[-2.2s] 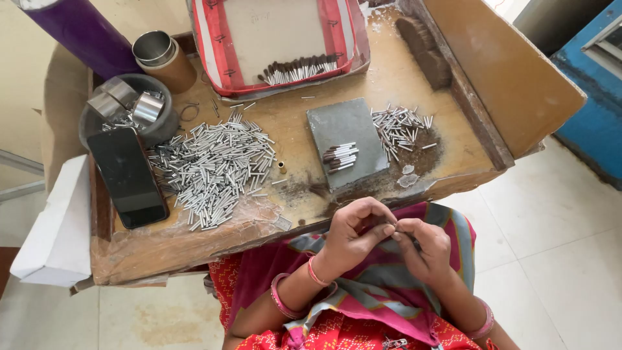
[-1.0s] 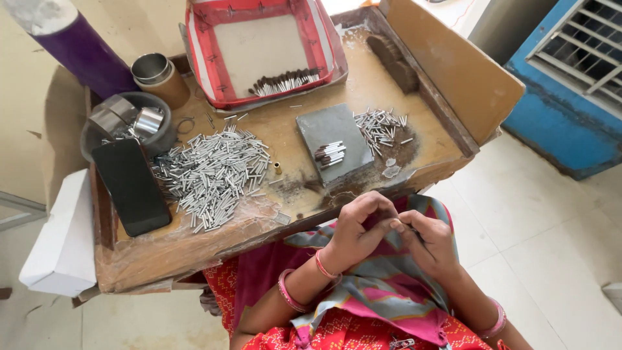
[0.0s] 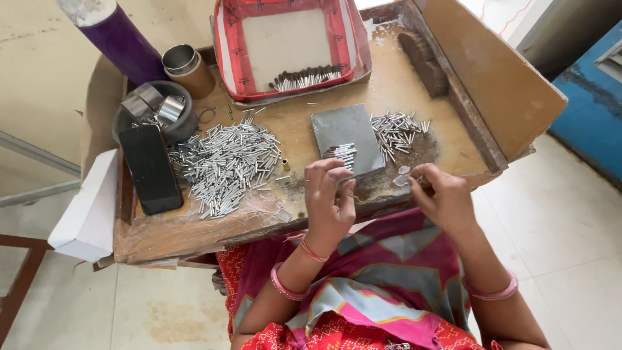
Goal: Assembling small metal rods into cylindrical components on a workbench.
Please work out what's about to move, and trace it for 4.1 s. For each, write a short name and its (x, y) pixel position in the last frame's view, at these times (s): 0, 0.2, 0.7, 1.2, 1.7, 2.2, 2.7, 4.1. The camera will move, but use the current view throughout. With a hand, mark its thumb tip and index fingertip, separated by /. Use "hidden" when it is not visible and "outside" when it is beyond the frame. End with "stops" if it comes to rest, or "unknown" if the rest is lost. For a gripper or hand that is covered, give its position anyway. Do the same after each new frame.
small metal tube with bristles: (408, 178) (395, 199) (389, 211) (385, 207) (377, 211) (379, 210) (382, 217) (380, 221)
tuft of brown bristles: (425, 184) (413, 208) hidden hidden hidden hidden (401, 231) (400, 236)
left hand: (352, 181)/(347, 173) (391, 204)/(391, 193) (386, 206)/(382, 203) (369, 211)/(384, 200) (367, 200)/(366, 198) (375, 212)/(373, 206) (374, 213)/(374, 210) (376, 214)/(370, 213)
right hand: (412, 179)/(419, 173) (395, 199)/(401, 192) (392, 213)/(393, 204) (395, 205)/(389, 201) (386, 218)/(381, 200) (384, 219)/(381, 192) (387, 219)/(388, 215) (386, 225)/(386, 222)

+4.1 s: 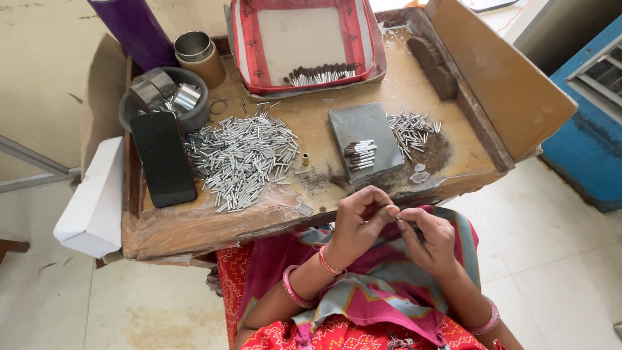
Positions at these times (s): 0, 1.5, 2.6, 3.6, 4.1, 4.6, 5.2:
bunch of metal-sleeved brush tips: (361, 154) (360, 154) (362, 147) (365, 146) (366, 149) (393, 157) (393, 157)
tuft of brown bristles: (416, 230) hidden hidden hidden hidden hidden (449, 174)
left hand: (395, 209)/(390, 208) (361, 179)/(359, 171) (362, 169)/(359, 155) (365, 171)/(355, 146) (367, 171)/(353, 142) (370, 170)/(365, 146) (414, 162)/(412, 141)
right hand: (401, 220)/(402, 217) (374, 161)/(372, 152) (373, 152)/(369, 143) (373, 146)/(369, 138) (373, 137)/(364, 129) (422, 157)/(427, 151) (433, 170)/(437, 166)

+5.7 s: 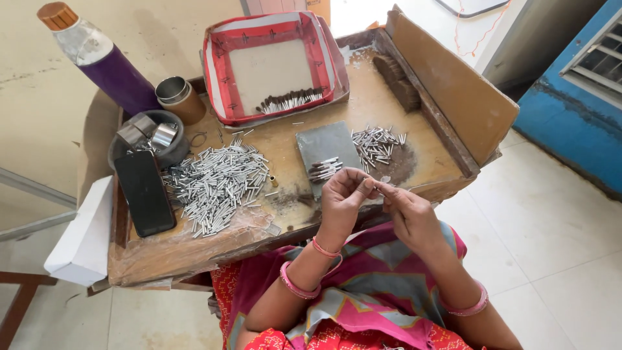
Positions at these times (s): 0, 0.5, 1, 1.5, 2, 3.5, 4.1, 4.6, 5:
small metal tube with bristles: (377, 189) (382, 224) (390, 243) (391, 241) (394, 239) hidden hidden hidden hidden
small metal tube with bristles: hidden hidden hidden hidden hidden hidden (352, 189) (356, 218) (368, 232)
tuft of brown bristles: (402, 204) (405, 228) (409, 254) (410, 254) (407, 251) (386, 194) (386, 211) (387, 226) (387, 240)
left hand: (369, 179)/(368, 180) (377, 223)/(372, 222) (383, 241)/(385, 238) (385, 236)/(382, 230) (392, 242)/(386, 235) (355, 210)/(355, 203) (341, 183)/(340, 181) (348, 209)/(345, 208) (362, 232)/(363, 226)
right hand: (394, 203)/(379, 180) (386, 235)/(378, 206) (392, 245)/(392, 241) (391, 246)/(394, 242) (394, 245)/(394, 239) (375, 194)/(381, 187) (371, 204)/(355, 185) (361, 223)/(354, 199) (371, 234)/(373, 228)

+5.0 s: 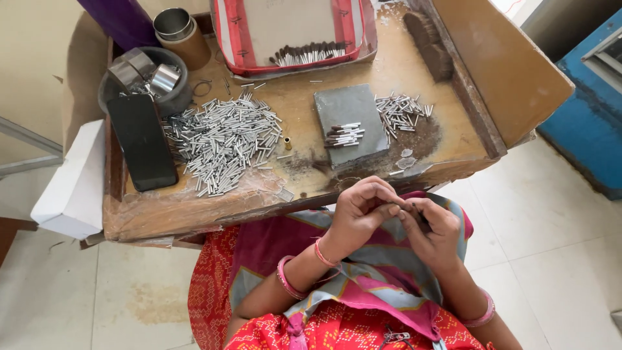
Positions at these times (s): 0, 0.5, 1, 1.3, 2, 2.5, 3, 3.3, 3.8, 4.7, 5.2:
small metal tube with bristles: (401, 209) (402, 212) (372, 168) hidden hidden hidden hidden hidden hidden hidden hidden
small silver metal tube: (396, 172) (396, 172) (396, 172) (396, 173) (390, 199) (394, 206) (390, 214) (390, 211) (389, 208) hidden hidden
tuft of brown bristles: (420, 219) (421, 223) (428, 189) (410, 184) hidden hidden hidden hidden hidden hidden hidden
left hand: (395, 208)/(399, 202) (395, 205)/(394, 200) (366, 170)/(367, 167) (371, 170)/(371, 168) (383, 187)/(383, 184) (387, 193)/(385, 194) (388, 203)/(385, 204) stops
right hand: (402, 210)/(406, 205) (403, 213)/(408, 211) (410, 179)/(412, 176) (401, 178)/(405, 170) (402, 214)/(395, 202) (405, 215)/(401, 197) (395, 220)/(394, 199) (395, 217)/(391, 199) (394, 216)/(389, 200) (389, 216)/(384, 203) (389, 215)/(383, 202)

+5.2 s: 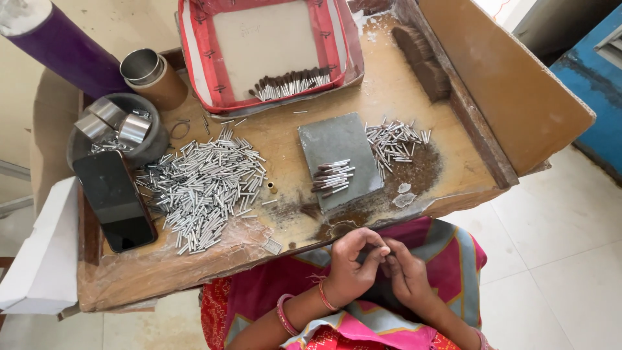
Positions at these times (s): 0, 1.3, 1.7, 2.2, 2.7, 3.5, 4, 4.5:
left hand: (385, 248)/(380, 248) (384, 250)/(383, 251) (383, 249)/(381, 249) (384, 253)/(381, 253) (388, 257)/(381, 255) stops
right hand: (389, 255)/(382, 240) (400, 264)/(388, 259) (393, 265)/(388, 259) (385, 267)/(383, 257) (386, 268)/(382, 258) (383, 267)/(382, 255) stops

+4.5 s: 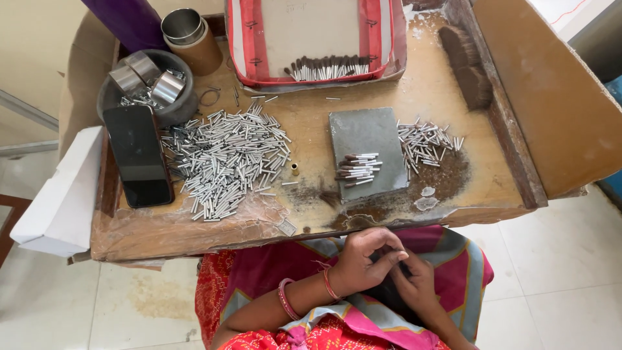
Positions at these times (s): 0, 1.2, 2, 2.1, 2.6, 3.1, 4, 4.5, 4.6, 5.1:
left hand: (403, 254)/(397, 251) (402, 261)/(404, 257) (410, 264)/(408, 259) (409, 261)/(406, 259) (409, 264)/(407, 262) (406, 263)/(400, 259) (404, 255)/(400, 250) (406, 255)/(403, 251) stops
right hand: (392, 262)/(389, 247) (403, 263)/(406, 256) (410, 267)/(413, 264) (410, 268)/(411, 265) (414, 270)/(413, 263) (410, 271)/(408, 268) (403, 263)/(402, 262) stops

